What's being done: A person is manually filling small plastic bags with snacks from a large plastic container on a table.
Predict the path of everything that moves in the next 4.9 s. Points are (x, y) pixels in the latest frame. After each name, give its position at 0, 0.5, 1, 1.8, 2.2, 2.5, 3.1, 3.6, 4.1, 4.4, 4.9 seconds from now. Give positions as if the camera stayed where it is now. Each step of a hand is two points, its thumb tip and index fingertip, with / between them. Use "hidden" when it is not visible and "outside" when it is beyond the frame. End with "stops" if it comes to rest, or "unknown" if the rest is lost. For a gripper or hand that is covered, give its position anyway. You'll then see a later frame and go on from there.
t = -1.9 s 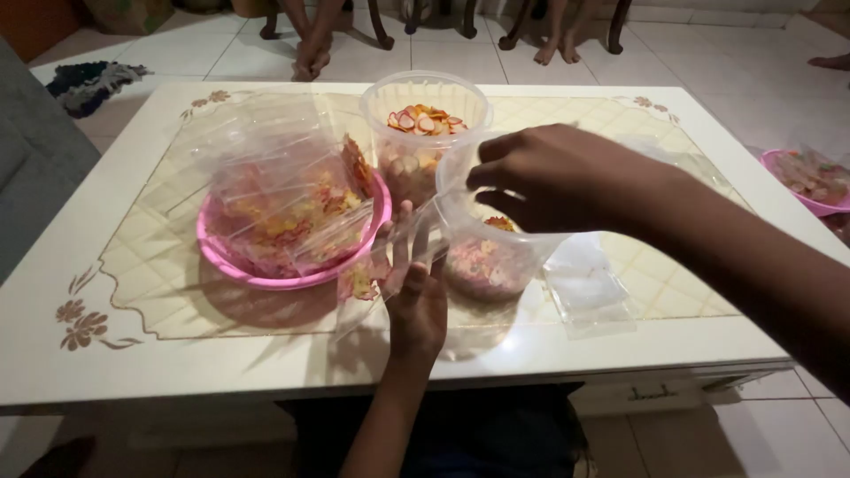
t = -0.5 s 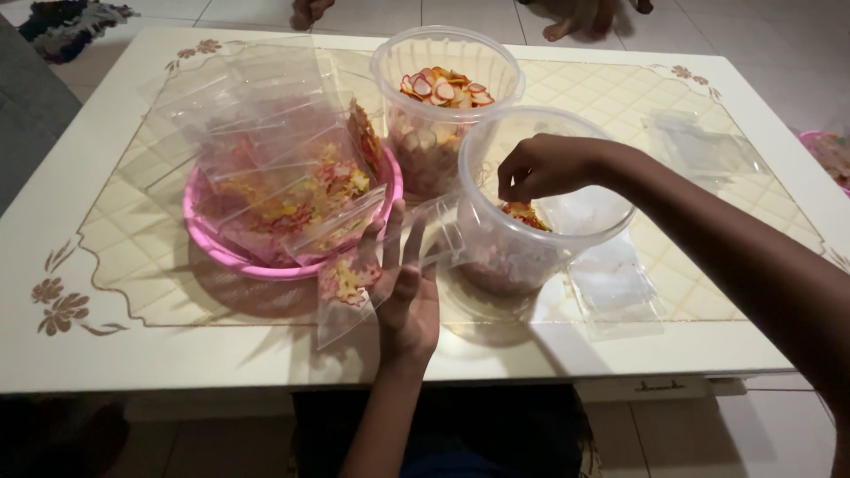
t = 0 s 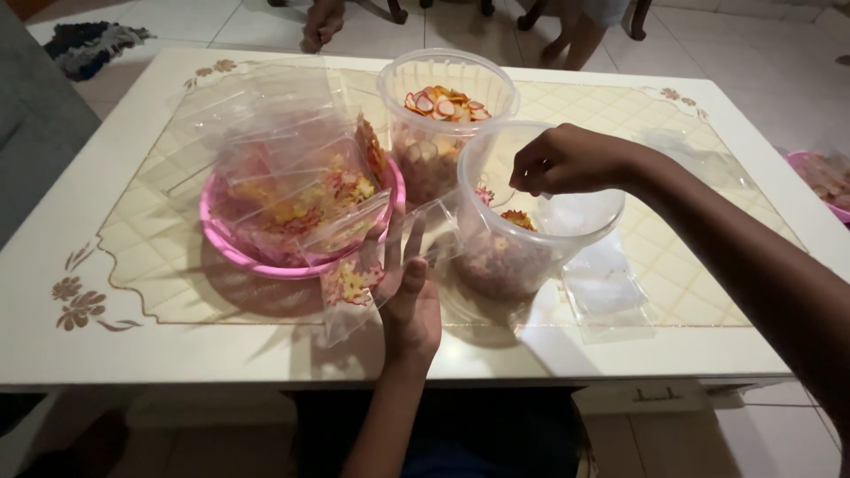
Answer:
small clear zip bag of snacks: (380, 268) (385, 269) (397, 270) (381, 271) (381, 268) (383, 275) (389, 274) (393, 275) (385, 274) stops
clear plastic spoon: (499, 197) (526, 185) hidden hidden hidden hidden (533, 196) (520, 199) hidden hidden hidden
left hand: (422, 260)/(379, 227) (433, 257)/(386, 225) (432, 283)/(409, 223) (397, 285)/(373, 228) (402, 286)/(375, 229) (422, 275)/(374, 230) (423, 267)/(383, 226) (407, 285)/(401, 223) (415, 277)/(382, 232) (392, 283)/(372, 230) (419, 279)/(377, 231)
right hand: (526, 191)/(514, 191) (562, 179)/(549, 182) (520, 210)/(528, 207) (534, 199)/(541, 202) (496, 209)/(504, 214) (519, 201)/(512, 208) (584, 184)/(560, 185) (546, 200)/(548, 199) (553, 191)/(565, 201) (495, 218)/(499, 218) (523, 201)/(517, 207)

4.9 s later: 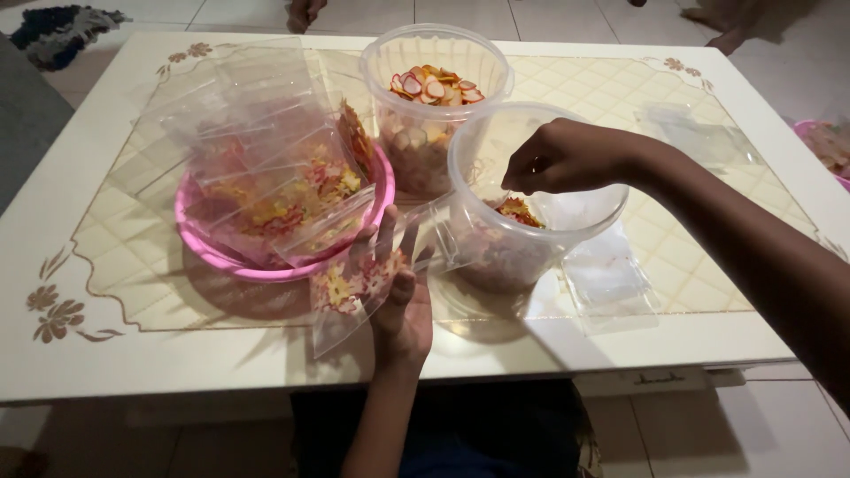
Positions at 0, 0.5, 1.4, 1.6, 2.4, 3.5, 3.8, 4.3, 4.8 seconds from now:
small clear zip bag of snacks: (373, 276) (375, 275) (375, 279) (374, 277) (377, 273) (388, 294) (381, 288) (370, 286) (367, 283)
clear plastic spoon: hidden (518, 185) (546, 167) hidden hidden hidden (530, 188) (523, 193) (517, 197)
left hand: (409, 278)/(363, 228) (407, 272)/(371, 233) (413, 277)/(370, 229) (409, 276)/(367, 228) (377, 268)/(368, 221) (426, 299)/(385, 243) (404, 288)/(382, 232) (408, 283)/(365, 237) (391, 284)/(361, 235)
right hand: (519, 190)/(512, 195) (567, 170)/(547, 170) (579, 161)/(576, 158) (565, 171)/(561, 172) (507, 199)/(514, 203) (521, 227)/(537, 234) (555, 186)/(570, 201) (533, 209)/(533, 210) (510, 213)/(511, 216)

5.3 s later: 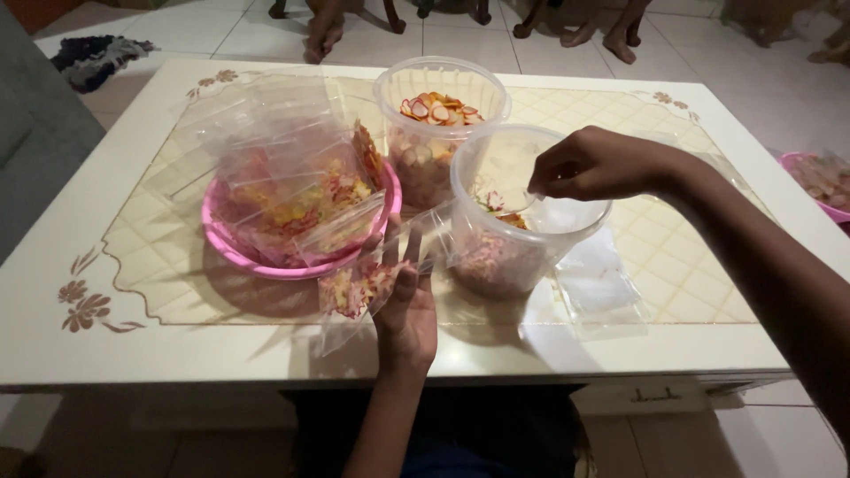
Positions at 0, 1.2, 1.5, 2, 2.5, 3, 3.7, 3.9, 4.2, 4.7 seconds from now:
small clear zip bag of snacks: (379, 278) (384, 276) (380, 271) (380, 269) (382, 275) (399, 274) (405, 264) (421, 262) (441, 265) (456, 290)
clear plastic spoon: (510, 204) hidden hidden hidden (509, 201) (504, 220) (541, 208) (550, 205) (564, 201) (564, 201)
left hand: (417, 269)/(378, 236) (421, 272)/(379, 236) (414, 266)/(375, 232) (417, 267)/(375, 232) (420, 268)/(377, 233) (439, 273)/(395, 237) (415, 275)/(394, 245) (408, 275)/(398, 237) (373, 298)/(439, 258) (461, 333)/(470, 308)
right hand: (542, 193)/(539, 199) (557, 163)/(558, 170) (517, 210)/(516, 215) (504, 210)/(505, 213) (539, 185)/(521, 178) (534, 212)/(532, 222) (535, 192)/(528, 189) (501, 240)/(482, 217) (507, 235)/(495, 226) (487, 215)/(486, 215)

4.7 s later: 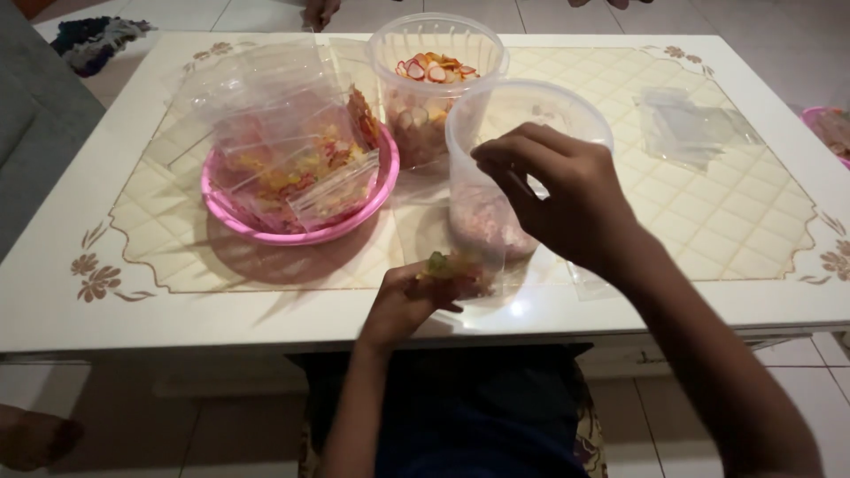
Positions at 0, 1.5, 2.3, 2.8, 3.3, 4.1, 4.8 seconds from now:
small clear zip bag of snacks: (454, 246) (452, 242) (468, 248) (452, 251) (438, 254) (436, 261) (413, 289)
left hand: (462, 292)/(471, 268) (454, 278)/(464, 265) (444, 297)/(453, 300) (452, 285)/(452, 263) (443, 281)/(434, 273) (442, 279)/(434, 268) (374, 284)/(419, 218)
right hand: (481, 162)/(480, 162) (431, 308)/(451, 294) (464, 285)/(479, 288) (448, 293)/(457, 294) (429, 310)/(453, 307) (442, 313)/(459, 317) (452, 322)/(464, 326)

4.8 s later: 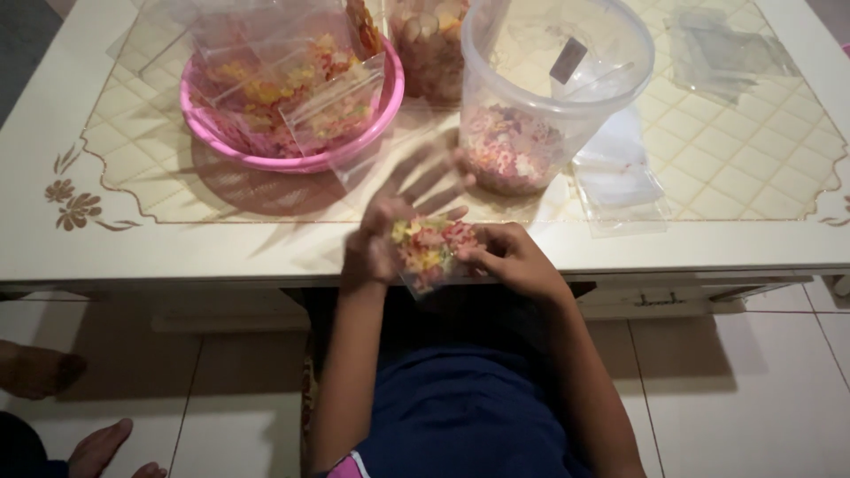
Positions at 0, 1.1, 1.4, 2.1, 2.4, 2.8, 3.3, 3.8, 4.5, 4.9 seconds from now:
small clear zip bag of snacks: (418, 219) (446, 119) (447, 114) (451, 112) (449, 105) (449, 107) (457, 105) (458, 105) (451, 104) (453, 96)
clear plastic spoon: (595, 84) hidden hidden hidden hidden (533, 65) (548, 37) outside (547, 15) (542, 29)
left hand: (378, 209)/(427, 141) (491, 120)/(461, 71) (488, 117)/(459, 69) (492, 116)/(463, 67) (489, 109)/(460, 65) (486, 112)/(455, 64) (495, 118)/(454, 53) (498, 117)/(457, 50) (489, 114)/(451, 64) (491, 112)/(455, 57)
right hand: (458, 257)/(470, 261) (558, 94)/(557, 90) (533, 94)/(529, 106) (518, 114)/(515, 113) (522, 90)/(541, 101) (550, 49)/(570, 74) (579, 17)/(607, 54) (558, 2)/(572, 24) (529, 116)/(525, 118) (540, 72)/(530, 81)

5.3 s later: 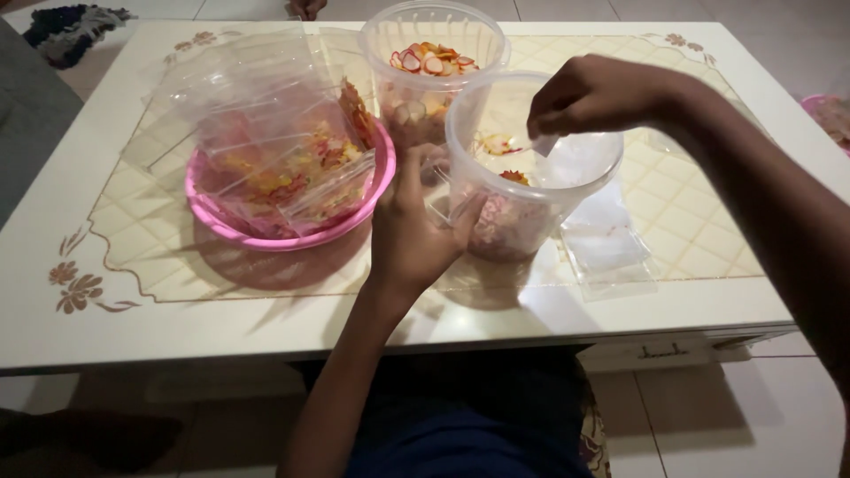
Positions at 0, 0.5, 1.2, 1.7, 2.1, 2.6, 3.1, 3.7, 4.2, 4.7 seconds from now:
clear plastic spoon: (515, 143) (516, 125) hidden hidden (520, 138) (559, 79) hidden hidden (517, 125) hidden
left hand: (481, 200)/(443, 158) (493, 195)/(444, 155) (468, 197)/(425, 156) (474, 197)/(432, 159) (482, 198)/(441, 156) (489, 198)/(446, 156) (463, 192)/(420, 153) (466, 189)/(420, 146) (474, 190)/(431, 149) (468, 195)/(425, 149)
right hand: (547, 130)/(536, 141) (488, 154)/(506, 163) (495, 190)/(493, 185) (509, 157)/(513, 162) (552, 122)/(540, 132) (510, 113)/(511, 116) (485, 193)/(498, 187) (512, 156)/(520, 165) (546, 108)/(529, 118) (497, 173)/(495, 175)

